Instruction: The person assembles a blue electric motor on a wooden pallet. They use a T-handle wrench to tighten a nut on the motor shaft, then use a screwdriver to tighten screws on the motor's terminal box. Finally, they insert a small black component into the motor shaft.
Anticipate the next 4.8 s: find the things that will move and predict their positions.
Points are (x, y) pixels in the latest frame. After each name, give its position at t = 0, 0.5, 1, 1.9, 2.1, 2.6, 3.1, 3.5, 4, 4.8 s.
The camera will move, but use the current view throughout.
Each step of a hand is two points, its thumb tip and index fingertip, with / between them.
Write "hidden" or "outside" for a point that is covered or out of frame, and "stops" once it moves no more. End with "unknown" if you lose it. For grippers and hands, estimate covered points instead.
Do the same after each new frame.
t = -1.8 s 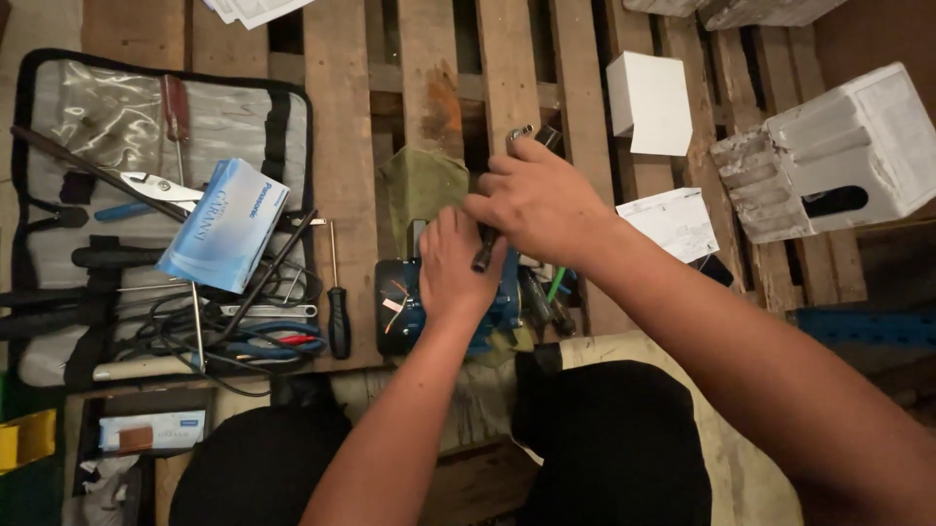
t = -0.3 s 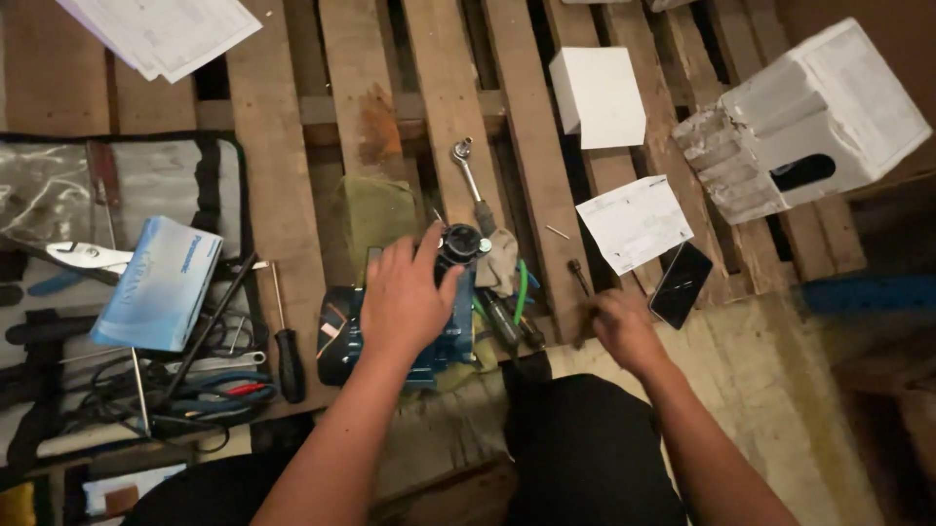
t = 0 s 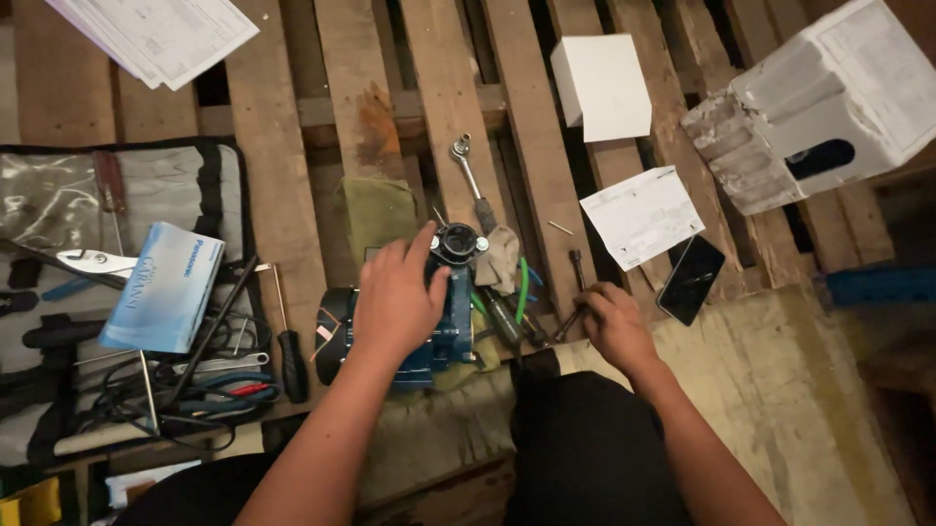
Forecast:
blue electric pump motor: (407, 321) (405, 318) (410, 316) (390, 332) (377, 295) (387, 276) (394, 292) stops
left hand: (445, 272)/(431, 227) (425, 281)/(421, 242) (419, 286)/(387, 263) (397, 305)/(356, 275) (379, 269)/(318, 218) (405, 275)/(348, 229) (406, 296)/(351, 253) (392, 322)/(347, 252) (386, 319)/(358, 252) (380, 320)/(356, 255)
right hand: (586, 314)/(580, 301) (425, 213)/(464, 216) (419, 229)/(444, 223) (406, 320)/(433, 252) (401, 316)/(417, 222) (414, 313)/(423, 237) (423, 382)/(463, 258) (577, 317)/(578, 298) (564, 321)/(559, 301) (523, 338)/(537, 312)

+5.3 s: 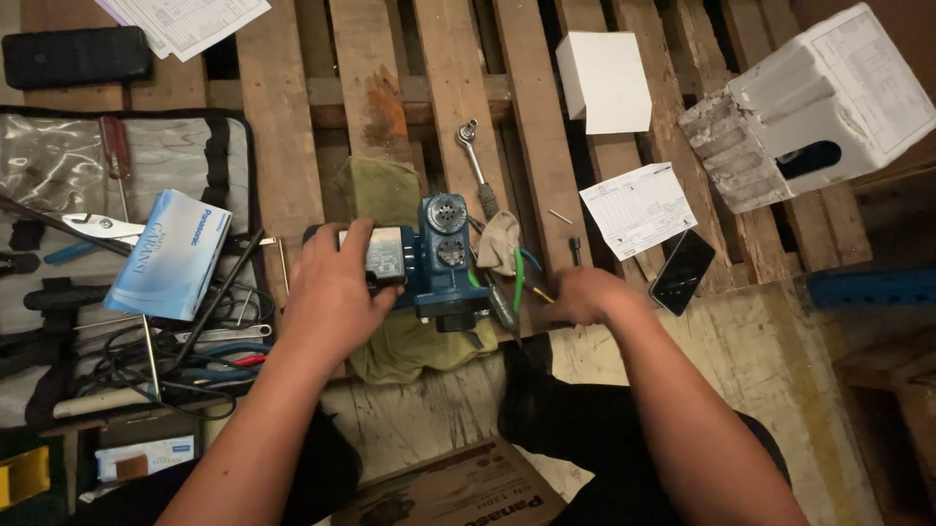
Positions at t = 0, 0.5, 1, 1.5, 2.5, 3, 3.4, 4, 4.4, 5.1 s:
black and yellow screwdriver: (550, 300) (568, 278) (644, 227) (486, 281) (509, 249) (503, 239) (494, 232) (486, 233) (492, 217) (477, 266)
left hand: (388, 292)/(367, 227) (389, 292)/(367, 228) (394, 287)/(370, 226) (398, 275)/(390, 205) (429, 256)/(432, 247) (427, 263)/(430, 253) (427, 264)/(428, 257) (424, 262)/(425, 256) (424, 266)/(427, 254) (429, 261)/(410, 217)
right hand: (534, 322)/(555, 305) (581, 298)/(603, 284) (713, 271)/(701, 279) (542, 318)/(515, 292) (532, 244)/(528, 237) (514, 232)/(519, 222) (509, 222)/(511, 208) (494, 245)/(495, 219) (492, 223)/(484, 198) (489, 312)/(475, 257)

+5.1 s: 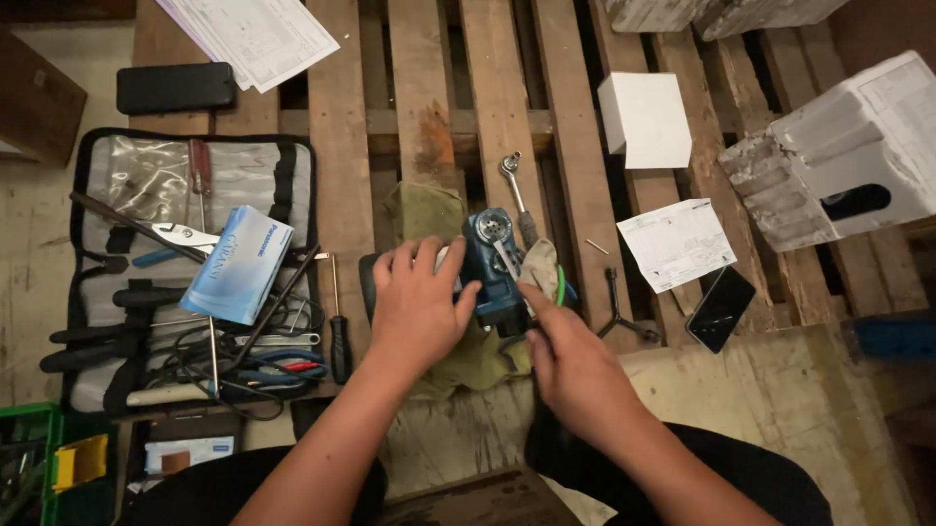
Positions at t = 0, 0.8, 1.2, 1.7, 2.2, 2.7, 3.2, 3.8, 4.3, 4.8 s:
black and yellow screwdriver: (522, 291) (521, 281) (550, 276) (521, 293) (523, 283) (524, 239) (528, 301) (517, 283) (522, 262) (519, 320)
left hand: (475, 284)/(459, 242) (463, 284)/(444, 242) (459, 285)/(443, 244) (454, 287)/(442, 244) (458, 283)/(447, 244) (461, 275)/(444, 236) (463, 278)/(444, 238) (461, 279)/(440, 246) (452, 286)/(434, 255) (458, 276)/(436, 239)
right hand: (532, 336)/(520, 283) (547, 321)/(518, 285) (548, 330)/(522, 289) (543, 326)/(520, 284) (554, 295)/(523, 277) (527, 216)/(533, 206) (537, 343)/(535, 281) (526, 331)/(520, 286) (558, 269)/(520, 255) (520, 375)/(529, 313)

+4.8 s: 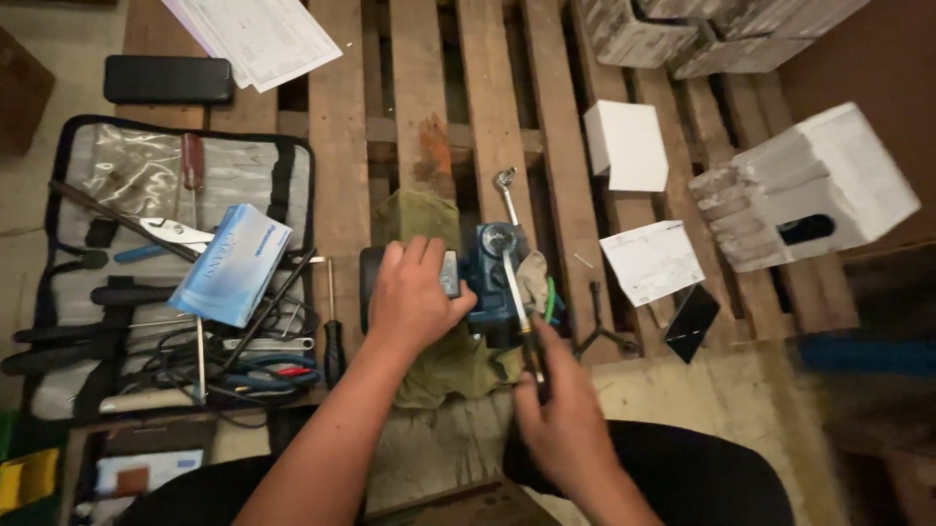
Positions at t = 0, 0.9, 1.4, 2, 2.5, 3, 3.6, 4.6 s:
black and yellow screwdriver: (525, 326) (542, 292) (599, 269) (514, 312) (534, 300) (598, 253) (520, 299) (553, 309)
right hand: (525, 379)/(534, 319) (569, 325)/(542, 286) (599, 306)/(595, 257) (502, 361)/(524, 299) (561, 349)/(537, 290) (610, 276)/(591, 233) (514, 345)/(524, 295) (560, 362)/(575, 300)

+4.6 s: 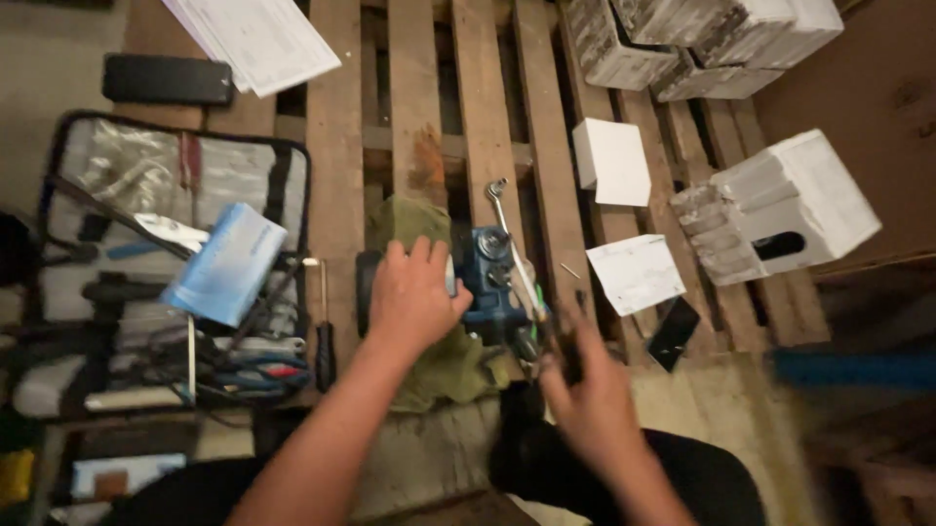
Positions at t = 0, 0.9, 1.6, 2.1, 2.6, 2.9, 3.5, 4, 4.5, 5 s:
black and yellow screwdriver: (541, 311) (534, 289) (533, 304) (513, 293) (519, 284) (518, 270) (526, 315) (505, 285) (553, 268) (512, 318)
right hand: (548, 362)/(562, 303) (557, 315)/(535, 279) (534, 347)/(539, 300) (509, 330)/(517, 284) (534, 326)/(517, 279) (547, 278)/(518, 264) (524, 363)/(533, 311) (496, 340)/(510, 286) (563, 293)/(538, 264) (507, 365)/(521, 315)

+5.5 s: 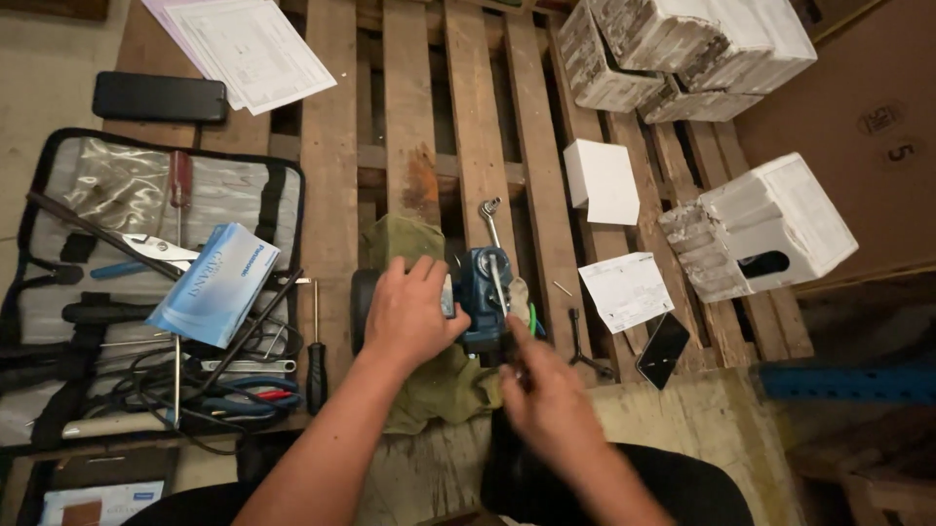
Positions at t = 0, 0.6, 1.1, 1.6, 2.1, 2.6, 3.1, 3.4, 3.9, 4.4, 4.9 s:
black and yellow screwdriver: (507, 320) (584, 284) (504, 331) (519, 321) (575, 303) (503, 327) (518, 311) (523, 300) (511, 343) (502, 319) (519, 307)
right hand: (503, 375)/(509, 317) (581, 329)/(588, 280) (493, 372)/(511, 326) (540, 370)/(530, 325) (572, 357)/(586, 304) (490, 364)/(509, 318) (534, 358)/(519, 308) (558, 324)/(527, 295) (497, 376)/(515, 334) (480, 350)/(503, 314) (544, 345)/(520, 302)

